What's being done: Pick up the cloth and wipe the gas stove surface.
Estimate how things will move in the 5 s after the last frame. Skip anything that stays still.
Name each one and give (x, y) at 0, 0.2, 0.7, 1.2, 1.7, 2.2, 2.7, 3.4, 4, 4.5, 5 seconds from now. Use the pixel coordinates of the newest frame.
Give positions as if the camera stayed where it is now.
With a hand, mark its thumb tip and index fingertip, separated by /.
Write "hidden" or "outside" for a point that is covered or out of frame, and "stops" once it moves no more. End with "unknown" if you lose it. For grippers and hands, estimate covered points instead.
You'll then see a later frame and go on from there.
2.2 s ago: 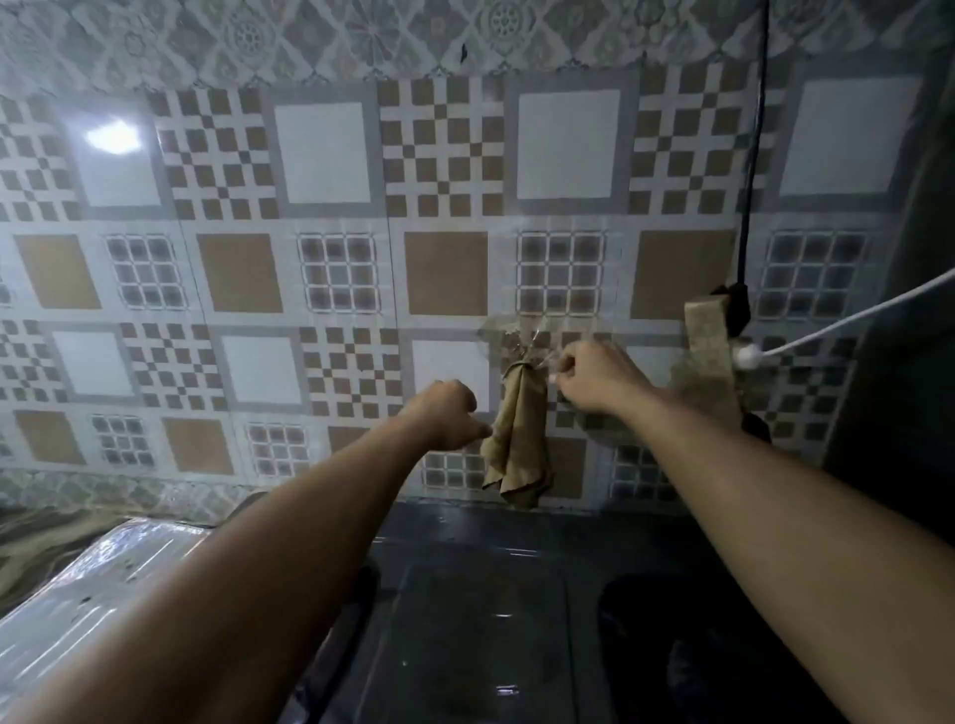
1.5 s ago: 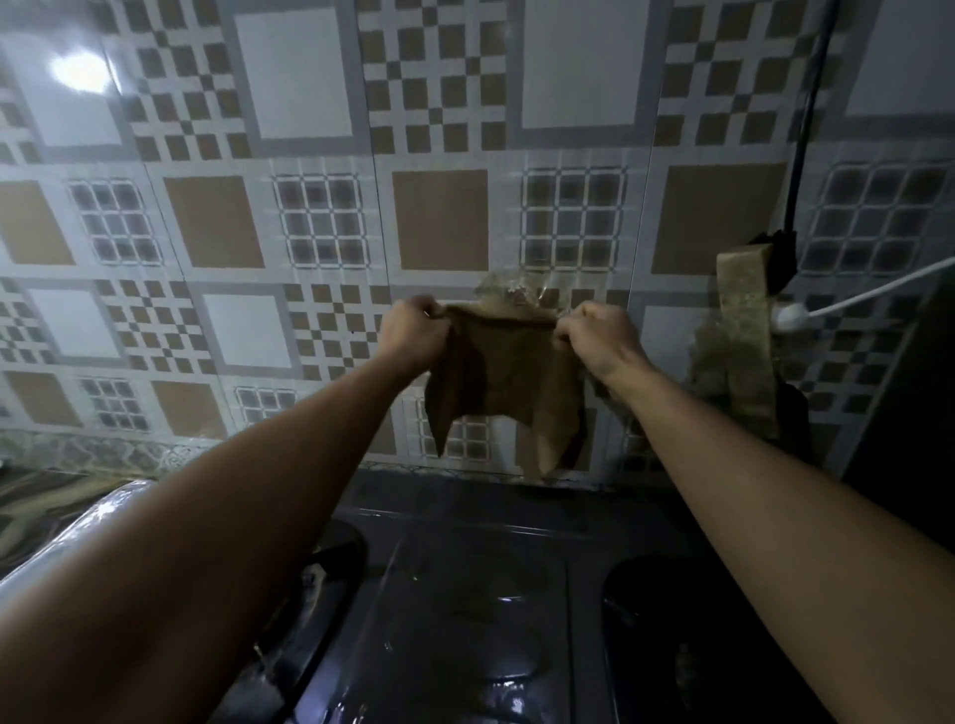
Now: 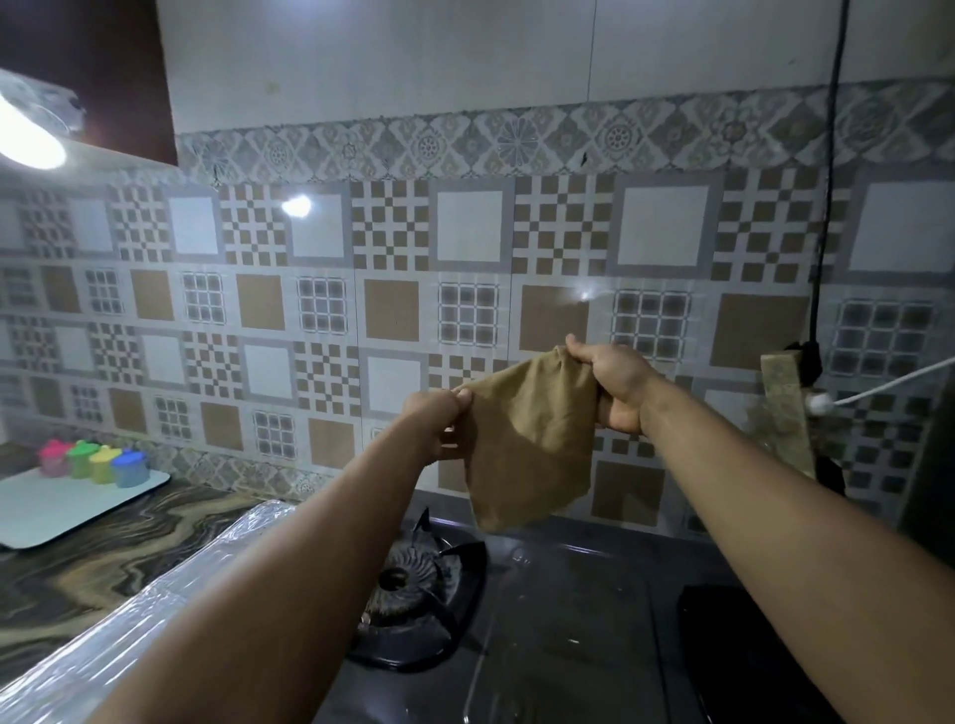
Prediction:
tan cloth: (530, 433) (523, 426) (515, 417) (516, 414) (514, 471) (519, 454) (563, 515) (499, 522) (427, 500) (370, 502) (452, 510)
left hand: (473, 399)/(471, 408) (458, 400)/(452, 406) (440, 383)/(444, 360) (431, 362)/(442, 370) (497, 412)/(503, 411) (518, 414)/(526, 409) (439, 468)/(430, 488) (367, 516)/(330, 513) (365, 512)/(317, 514) (364, 514)/(307, 504) (364, 511)/(343, 494)
right hand: (562, 337)/(551, 363) (557, 348)/(557, 369) (564, 372)/(583, 355) (574, 357)/(579, 363) (529, 404)/(525, 407) (559, 428)/(529, 474) (564, 462)/(558, 477) (492, 520)/(501, 494) (424, 505)/(414, 484) (361, 506)/(366, 478) (446, 508)/(452, 487)

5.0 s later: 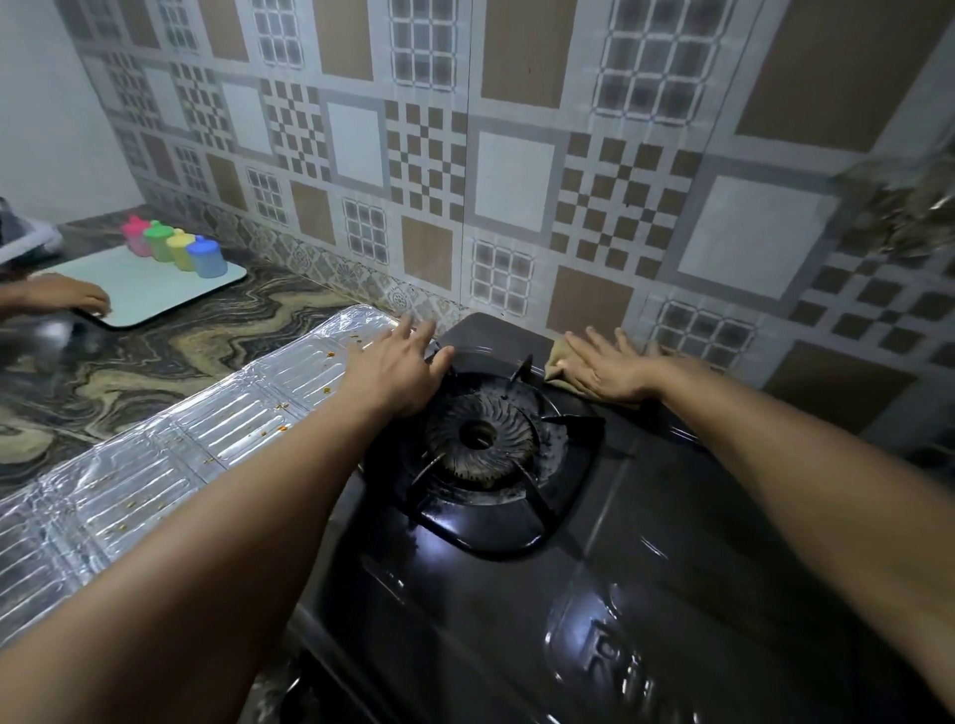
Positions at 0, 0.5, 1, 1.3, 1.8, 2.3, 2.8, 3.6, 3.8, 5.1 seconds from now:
tan cloth: (564, 366) (629, 432) (618, 467) (660, 427) (660, 534) (688, 453) (629, 410) (846, 493) (871, 509) outside
left hand: (453, 346)/(431, 319) (450, 350)/(446, 343) (463, 363)/(445, 342) (553, 367)/(521, 323) (614, 401)/(578, 370) (574, 409)/(568, 401) (578, 413)/(558, 384) (667, 427)/(624, 393) (730, 451)/(691, 417) outside
right hand: (558, 363)/(568, 336) (622, 448)/(615, 403) (604, 485)/(615, 429) (648, 425)/(669, 391) (638, 566)/(642, 486) (657, 462)/(678, 418) (615, 409)/(615, 375) (829, 486)/(853, 449) (853, 504)/(887, 461) outside

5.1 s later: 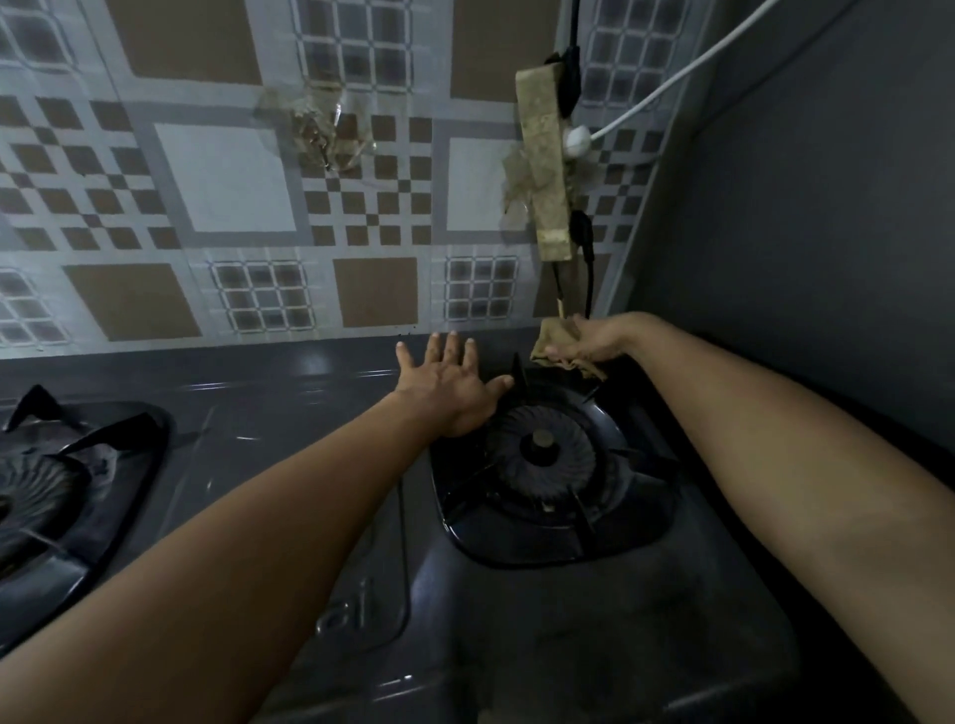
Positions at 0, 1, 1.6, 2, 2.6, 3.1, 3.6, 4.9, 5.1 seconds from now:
tan cloth: (558, 343) (700, 473) (666, 563) (681, 582) (674, 629) (691, 618) (567, 665) (319, 505) (326, 451)
left hand: (507, 375)/(470, 336) (534, 392)/(485, 341) (521, 470)/(498, 413) (504, 466)/(494, 403) (542, 464)/(501, 404) (543, 467)/(499, 400) (543, 465)/(499, 405) (177, 429)/(138, 387) (173, 431)/(142, 390)
right hand: (538, 353)/(577, 318) (671, 464)/(670, 486) (642, 602)/(682, 527) (672, 581)/(705, 515) (673, 633)/(691, 553) (682, 618)/(744, 569) (545, 703)/(614, 614) (284, 522)/(352, 447) (287, 458)/(356, 398)

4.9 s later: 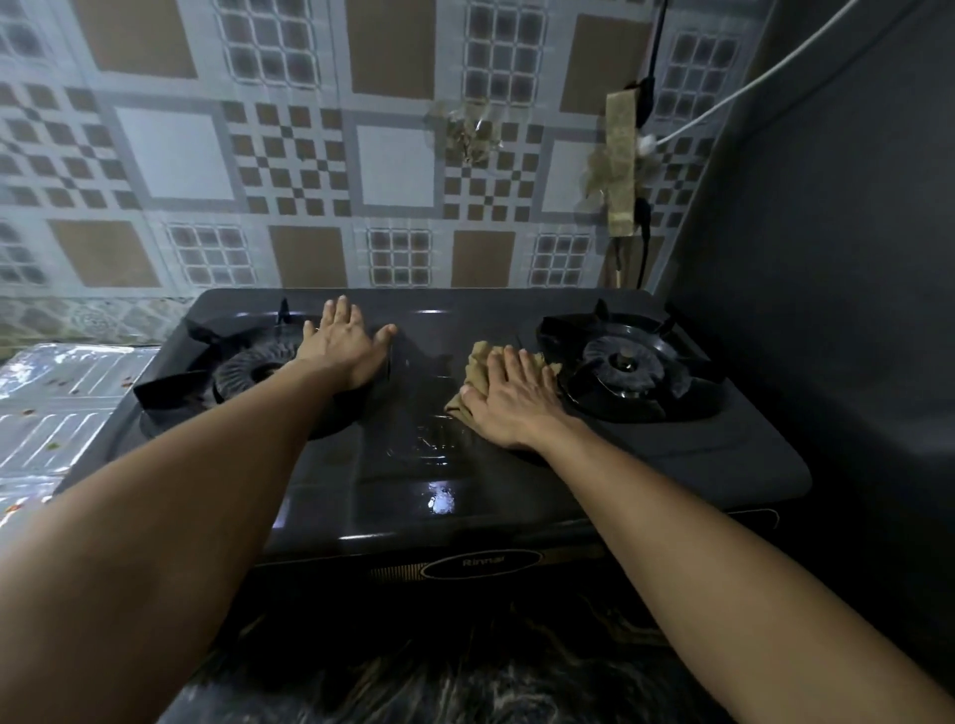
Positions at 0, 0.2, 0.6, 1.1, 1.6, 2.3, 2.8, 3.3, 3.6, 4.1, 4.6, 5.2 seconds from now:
tan cloth: (480, 381) (474, 353) (470, 311) (423, 325) (360, 300) (275, 306) (356, 304) (390, 376) (389, 422) (217, 472) (107, 453) (80, 413)
left hand: (390, 326)/(351, 303) (388, 326)/(354, 305) (381, 324)/(356, 307) (376, 322)/(357, 308) (327, 299)/(281, 279) (219, 338)/(172, 310) (220, 336)/(179, 316) (208, 319)/(197, 334) (179, 370)/(161, 377) (134, 334)/(155, 373) (13, 498)/(38, 509) (24, 594)/(77, 578)
right hand: (466, 384)/(496, 348) (456, 351)/(490, 322) (444, 313)/(474, 292) (412, 320)/(413, 297) (349, 306)/(342, 285) (247, 297)/(235, 284) (355, 314)/(344, 290) (364, 392)/(369, 352) (351, 441)/(364, 394) (162, 538)/(188, 475) (26, 504)/(60, 442) (32, 458)/(80, 456)

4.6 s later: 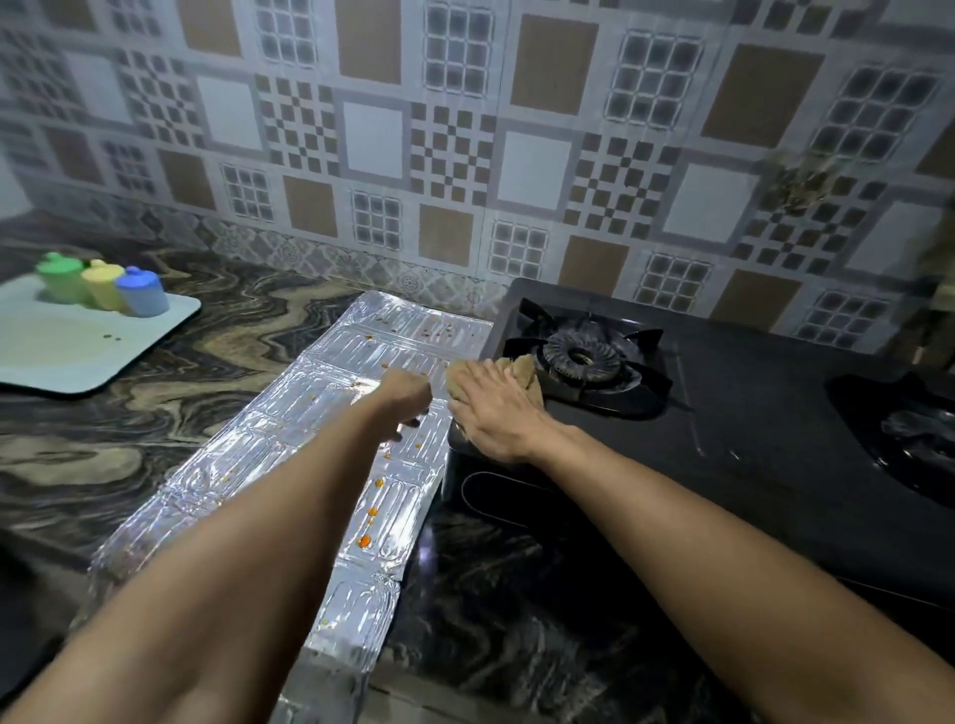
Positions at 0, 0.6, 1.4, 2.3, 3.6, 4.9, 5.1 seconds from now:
tan cloth: (495, 382) (473, 349) (479, 345) (508, 292) (670, 338) (674, 327) (696, 334)
left hand: (424, 394)/(436, 407) (413, 461)/(440, 464) (419, 419)/(449, 415) (509, 304)/(496, 330) (610, 325)/(588, 308) (662, 336)/(634, 323) (658, 336)/(631, 327)
right hand: (453, 400)/(461, 365) (444, 371)/(459, 379) (484, 353)/(477, 347) (513, 308)/(508, 298) (672, 364)/(674, 360) (662, 333)/(657, 316) (685, 335)/(677, 320)

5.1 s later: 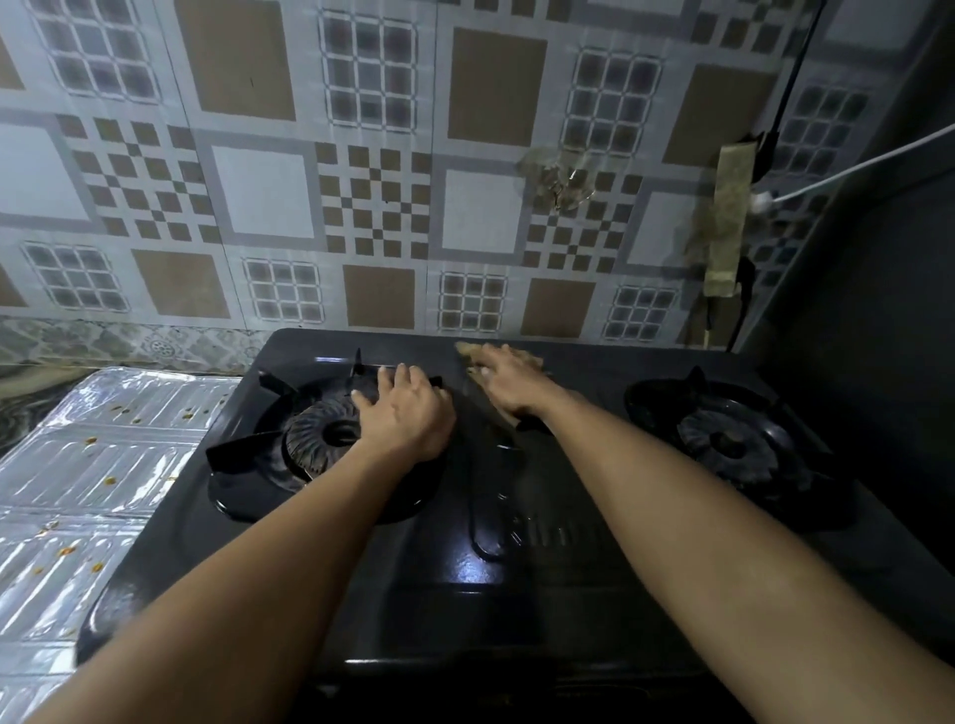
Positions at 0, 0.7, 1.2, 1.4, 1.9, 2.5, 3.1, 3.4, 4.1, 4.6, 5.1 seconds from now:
tan cloth: (494, 364) (525, 413) (482, 474) (507, 469) (544, 469) (691, 524) (537, 579) (693, 590) (772, 580) (841, 554) (787, 631)
left hand: (436, 386)/(415, 374) (428, 395)/(416, 382) (429, 403)/(420, 392) (423, 399)/(419, 393) (426, 398)/(417, 383) (427, 396)/(414, 375) (471, 408)/(456, 390) (527, 493)/(537, 486) (554, 513)/(539, 499) (625, 538)/(613, 523) (625, 554)/(597, 522)
right hand: (480, 370)/(475, 350) (528, 430)/(523, 394) (445, 510)/(453, 459) (491, 494)/(497, 445) (520, 496)/(532, 449) (671, 549)/(691, 501) (513, 633)/(524, 553) (670, 626)/(685, 561) (815, 590)/(806, 551) (851, 547)/(881, 515) (756, 660)/(756, 581)

